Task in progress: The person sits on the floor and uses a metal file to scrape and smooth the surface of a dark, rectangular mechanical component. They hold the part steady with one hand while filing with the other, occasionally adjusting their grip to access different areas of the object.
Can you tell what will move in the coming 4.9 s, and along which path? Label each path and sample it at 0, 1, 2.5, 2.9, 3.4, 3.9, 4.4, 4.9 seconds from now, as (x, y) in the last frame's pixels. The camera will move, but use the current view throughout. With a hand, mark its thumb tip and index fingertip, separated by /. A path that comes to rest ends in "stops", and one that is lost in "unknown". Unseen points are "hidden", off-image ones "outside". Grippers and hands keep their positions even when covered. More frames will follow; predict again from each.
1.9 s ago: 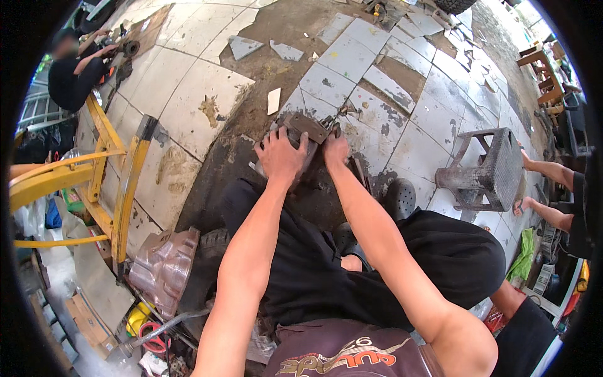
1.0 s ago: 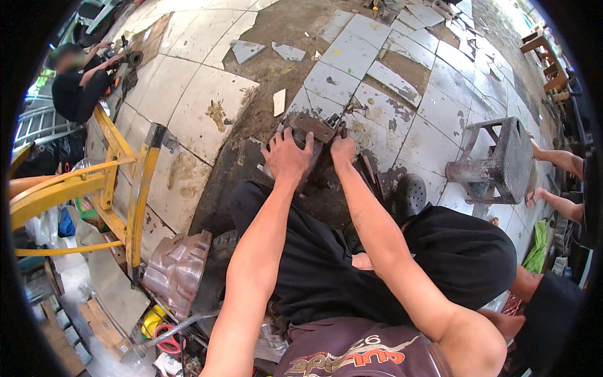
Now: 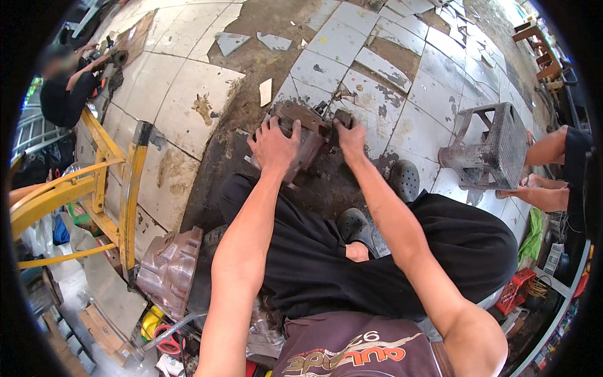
folded dark sandpaper piece: (343, 119) (334, 122) (332, 124) (335, 121) (341, 115) (347, 126) (333, 125) (338, 120)
right hand: (336, 121)/(341, 121) (325, 126)/(332, 130) (325, 120)/(334, 122) (325, 123)/(336, 125) (332, 118)/(340, 122) (338, 128)/(341, 126) (323, 123)/(330, 126) (332, 127)/(339, 129)

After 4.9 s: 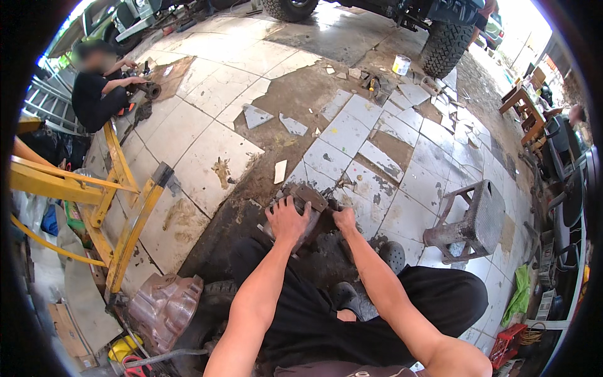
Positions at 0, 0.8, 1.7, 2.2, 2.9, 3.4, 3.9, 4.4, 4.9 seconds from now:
folded dark sandpaper piece: (334, 205) (332, 203) (328, 203) (350, 233) (349, 237) (349, 237) hidden hidden hidden
left hand: (307, 205)/(287, 197) (304, 205)/(285, 197) (303, 205)/(281, 197) (299, 231)/(278, 198) (296, 230)/(272, 205) (297, 231)/(273, 207) (280, 191)/(267, 200) (277, 216)/(257, 221) (276, 214)/(262, 218)
right hand: (329, 211)/(335, 213) (324, 207)/(332, 208) (324, 205)/(331, 211) (336, 227)/(340, 233) (302, 242)/(308, 248) (302, 243)/(305, 246) (324, 201)/(334, 209) (303, 194)/(314, 197) (303, 191)/(313, 193)

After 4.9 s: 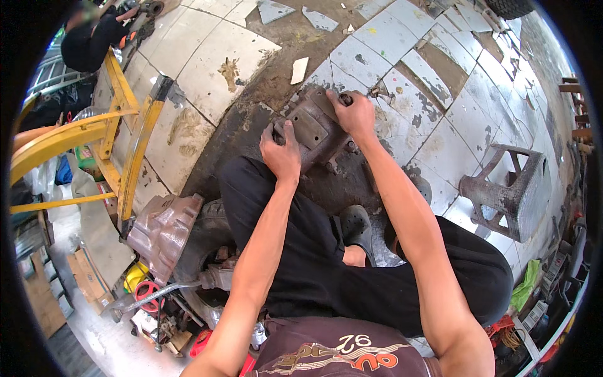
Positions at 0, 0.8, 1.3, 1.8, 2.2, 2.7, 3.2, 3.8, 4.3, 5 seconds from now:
rusty metal gearbox housing: (315, 130) (309, 124) (322, 121) (322, 125) (329, 123) (330, 121) (325, 121) stops
folded dark sandpaper piece: hidden hidden hidden hidden (383, 144) (368, 132) (343, 148) (351, 140) (355, 128) (340, 149)
left hand: (289, 122)/(273, 125) (290, 104)/(277, 100) (296, 111)/(281, 113) (294, 118)/(277, 121) (321, 112)/(302, 94) (324, 111)/(310, 96) (324, 111)/(308, 97) (324, 110)/(307, 96) (320, 107)/(311, 96) (316, 107)/(308, 96)
right hand: (328, 95)/(342, 98) (343, 91)/(351, 102) (336, 75)/(348, 86) (339, 81)/(349, 91) (387, 120)/(378, 126) (357, 133)/(366, 129) (335, 155)/(351, 132) (340, 156)/(357, 126) (343, 147)/(361, 118) (337, 156)/(352, 125)

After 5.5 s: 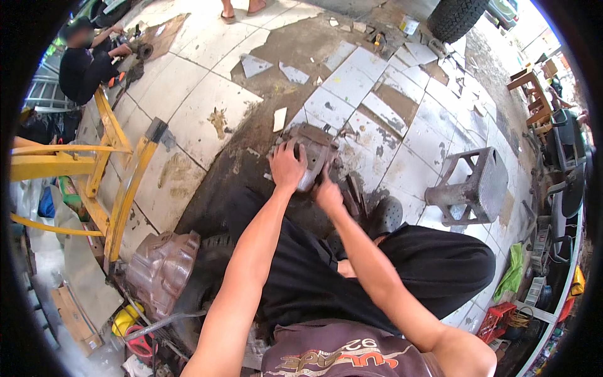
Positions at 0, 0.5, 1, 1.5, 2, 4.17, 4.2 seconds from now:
folded dark sandpaper piece: (322, 176) (329, 164) (328, 165) (323, 171) (319, 178) (322, 172) (322, 173)

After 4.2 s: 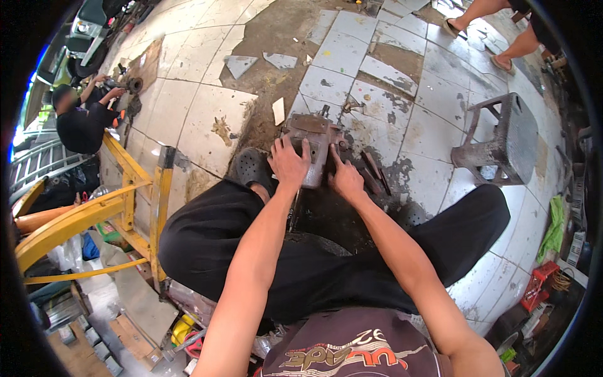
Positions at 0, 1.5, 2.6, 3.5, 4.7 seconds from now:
rusty metal gearbox housing: (309, 151) (308, 151) (304, 152) (300, 155) (292, 163)
folded dark sandpaper piece: (332, 159) (338, 156) (337, 145) (335, 163) (367, 113)
left hand: (305, 142)/(285, 136) (302, 132)/(292, 133) (302, 170)/(297, 150) (301, 165)/(298, 147) (309, 133)/(304, 120)
right hand: (333, 175)/(334, 143) (342, 170)/(340, 139) (335, 170)/(338, 140) (340, 174)/(340, 145) (370, 125)/(362, 120)

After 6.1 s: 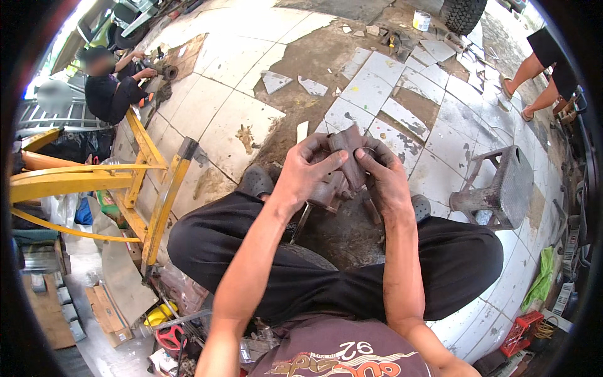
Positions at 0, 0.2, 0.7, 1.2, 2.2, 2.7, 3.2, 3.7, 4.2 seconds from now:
folded dark sandpaper piece: (349, 156) (355, 157) (350, 173) (354, 170) (353, 169) (355, 175) (362, 165) (366, 182) (375, 162)
left hand: (346, 156)/(340, 145) (342, 161)/(337, 148) (344, 160)/(339, 153) (337, 165)/(339, 155) (342, 171)/(342, 169) (347, 172)/(347, 169) (349, 170)/(348, 168) (363, 177)/(366, 163) (348, 144)/(344, 135)
right hand: (359, 151)/(355, 143) (367, 147)/(360, 138) (356, 166)/(353, 158) (361, 164)/(355, 155) (367, 160)/(369, 154) (367, 162)/(366, 154) (375, 160)/(369, 150) (371, 181)/(374, 181) (375, 169)/(374, 165)

